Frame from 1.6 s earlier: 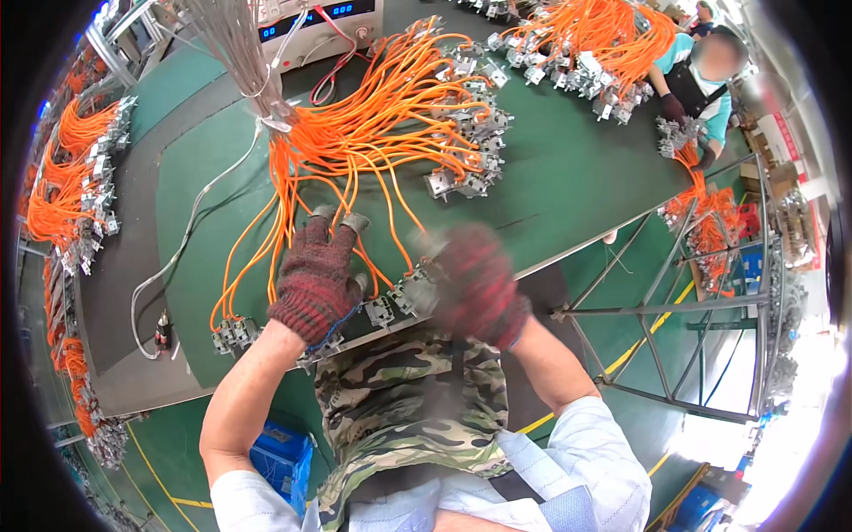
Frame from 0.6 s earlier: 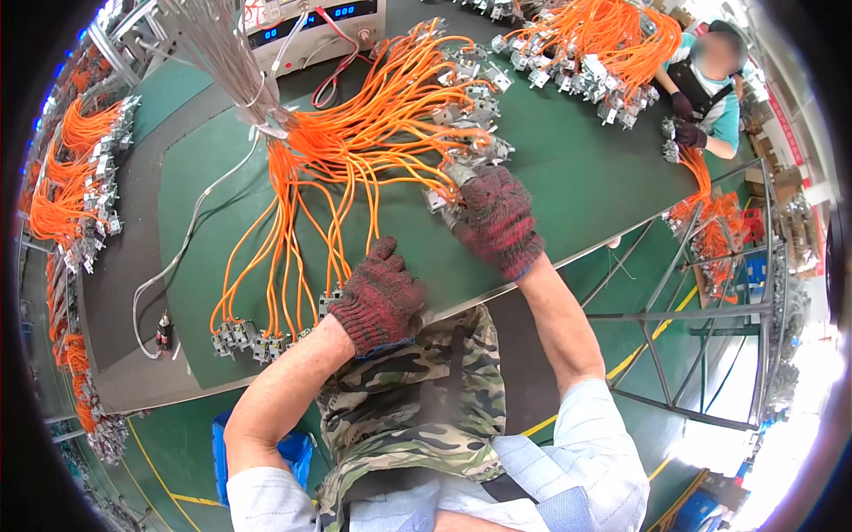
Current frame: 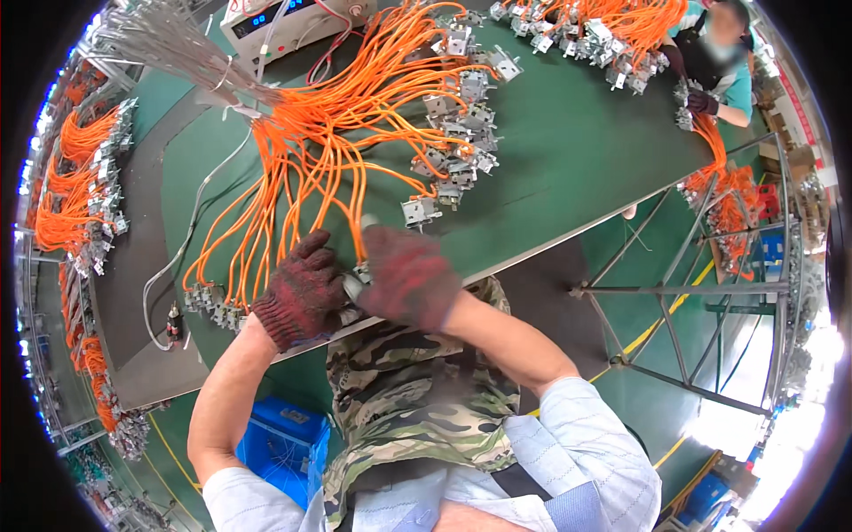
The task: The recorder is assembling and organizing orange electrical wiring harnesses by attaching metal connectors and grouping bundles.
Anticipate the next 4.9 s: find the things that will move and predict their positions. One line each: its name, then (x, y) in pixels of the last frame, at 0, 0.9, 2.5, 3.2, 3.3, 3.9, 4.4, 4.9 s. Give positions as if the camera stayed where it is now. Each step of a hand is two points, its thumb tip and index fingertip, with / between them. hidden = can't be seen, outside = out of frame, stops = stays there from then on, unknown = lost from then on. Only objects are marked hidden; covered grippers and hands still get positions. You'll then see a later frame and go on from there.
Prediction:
left hand: (332, 310)/(339, 288) (391, 264)/(368, 255) (408, 238)/(392, 234) (419, 197)/(401, 167) (424, 193)/(404, 166) (408, 206)/(403, 196) (388, 236)/(393, 222) (423, 223)/(428, 185)
right hand: (364, 281)/(373, 237) (463, 206)/(460, 186) (410, 312)/(415, 279) (481, 191)/(502, 140) (478, 187)/(496, 139) (455, 222)/(454, 194) (452, 240)/(458, 222) (453, 241)/(465, 198)

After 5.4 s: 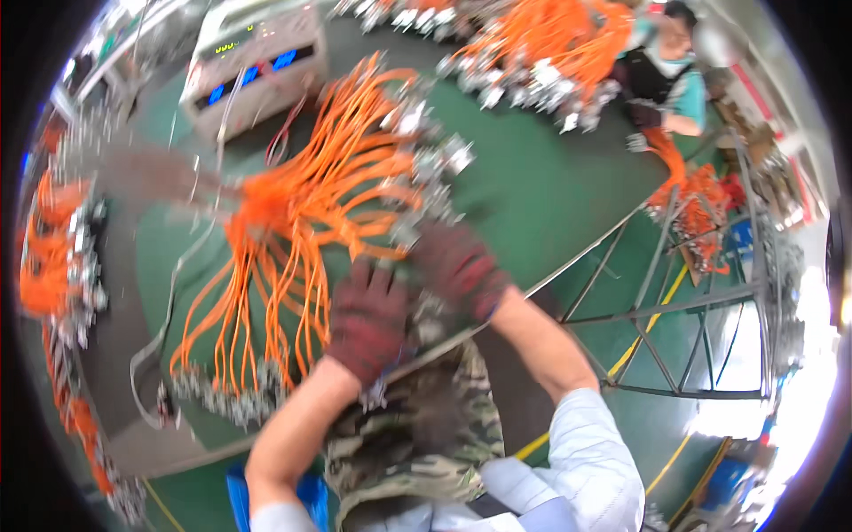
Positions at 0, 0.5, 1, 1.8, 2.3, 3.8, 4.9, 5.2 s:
tied bundle of orange wires with metal connectors: (286, 206) (289, 212) (270, 218) (258, 222) stops
left hand: (415, 321)/(401, 282) (405, 325)/(395, 292) (324, 368)/(321, 345) (369, 298)/(376, 264) (375, 310)/(384, 289) (398, 298)/(389, 268) (380, 257)/(359, 236) (380, 253)/(355, 233)
right hand: (435, 258)/(419, 234) (402, 255)/(391, 228) (346, 352)/(345, 337) (391, 322)/(404, 303) (401, 353)/(389, 329) (430, 249)/(423, 218) (421, 255)/(428, 200) (402, 259)/(415, 210)

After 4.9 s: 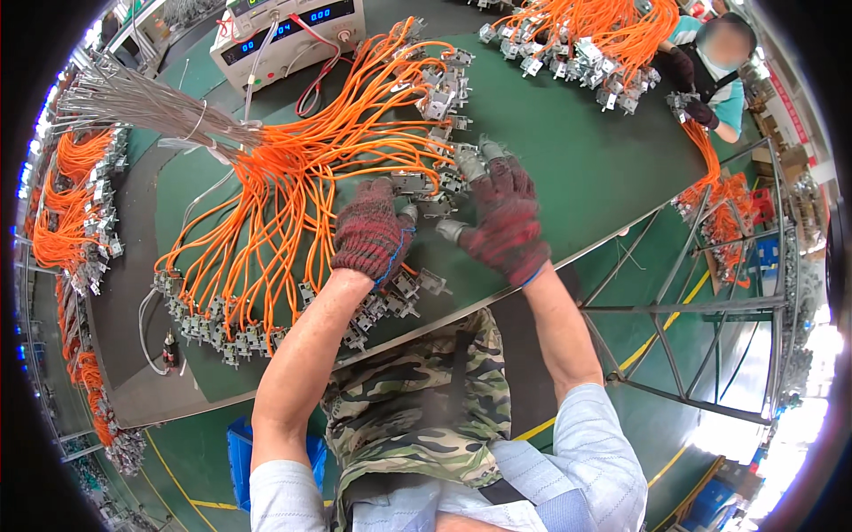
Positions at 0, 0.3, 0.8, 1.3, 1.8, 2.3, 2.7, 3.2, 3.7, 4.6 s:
left hand: (410, 213)/(390, 190) (410, 209)/(387, 186) (412, 199)/(402, 179) (412, 213)/(402, 199) (412, 250)/(411, 227) (391, 211)/(392, 209) (415, 203)/(416, 181) (420, 215)/(413, 194) (423, 220)/(424, 202) (266, 116)/(251, 112)
right hand: (453, 215)/(467, 158) (432, 217)/(451, 168) (428, 208)/(430, 159) (460, 191)/(426, 144) (448, 251)/(430, 198) (435, 258)/(426, 224) (431, 280)/(418, 219) (478, 193)/(489, 150) (475, 203)/(479, 162) (397, 256)/(416, 244)

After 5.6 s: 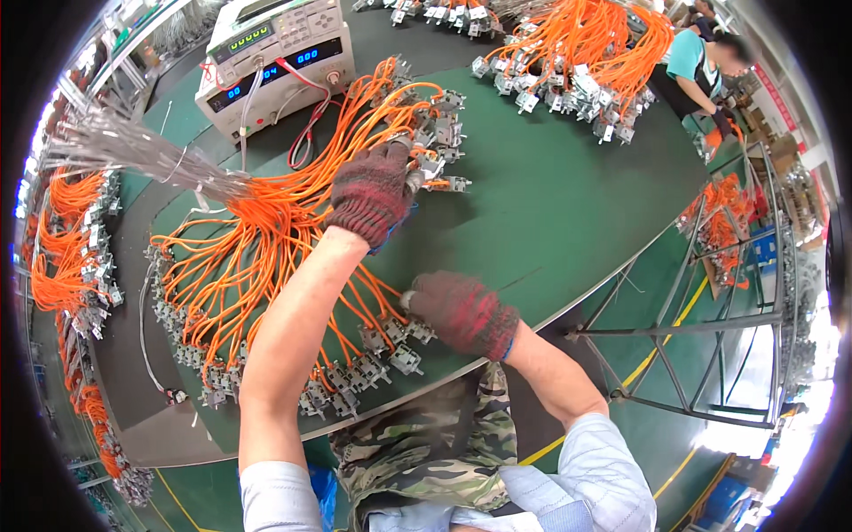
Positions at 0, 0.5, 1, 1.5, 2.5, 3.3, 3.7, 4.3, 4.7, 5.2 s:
left hand: (405, 181)/(402, 153) (416, 188)/(408, 166) (424, 214)/(409, 192) (423, 258)/(413, 238) (421, 291)/(427, 272) (428, 240)/(428, 235) (431, 245)/(432, 237) (442, 242)/(434, 230) (436, 246)/(432, 232) (425, 197)/(406, 180)
right hand: (425, 313)/(416, 296) (440, 239)/(450, 212) (435, 240)/(454, 181) (450, 253)/(443, 218) (474, 241)/(473, 202) (485, 213)/(499, 197) (482, 167)/(493, 153) (443, 206)/(467, 178) (480, 239)/(473, 224) (481, 258)/(471, 235)

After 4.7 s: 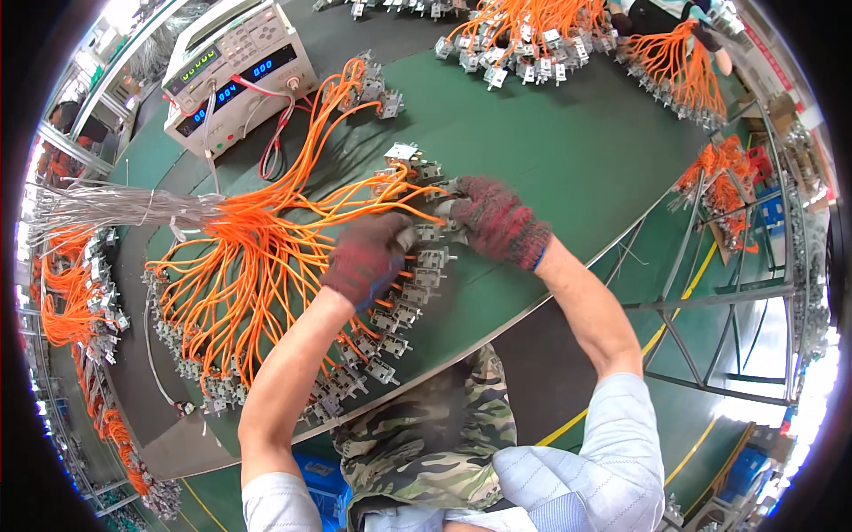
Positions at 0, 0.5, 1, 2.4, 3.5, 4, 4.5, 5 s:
left hand: (409, 241)/(405, 227) (395, 192)/(376, 177) (381, 153)/(365, 137) (389, 173)/(396, 168) (392, 173)/(393, 173) (393, 173)/(390, 168) (396, 170)/(391, 174) (380, 157)/(352, 124)
right hand: (456, 228)/(448, 214) (457, 249)/(444, 226) (449, 255)/(437, 212) (423, 175)/(417, 156) (398, 206)/(387, 185) (444, 188)/(428, 166) (402, 155)/(409, 146) (429, 186)/(437, 184)

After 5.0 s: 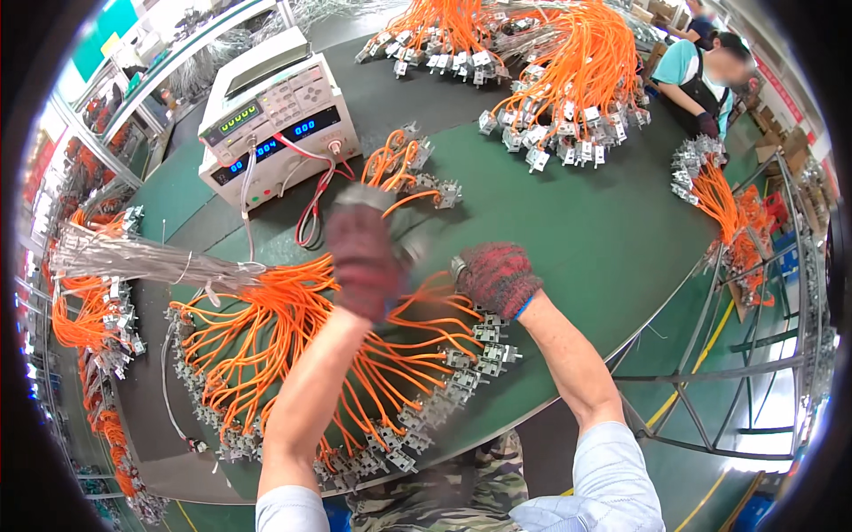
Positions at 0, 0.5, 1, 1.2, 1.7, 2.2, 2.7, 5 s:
left hand: (416, 242)/(390, 205) (418, 249)/(409, 242) (416, 236)/(410, 223) (423, 214)/(408, 216) (414, 201)/(418, 206) (426, 206)/(419, 197) (422, 219)/(407, 201) (448, 229)/(428, 203)
right hand: (462, 271)/(469, 268) (455, 282)/(467, 278) (470, 224)/(471, 170) (463, 236)/(460, 189) (480, 223)/(458, 196) (483, 229)/(471, 186) (425, 194)/(436, 193) (487, 256)/(488, 231)

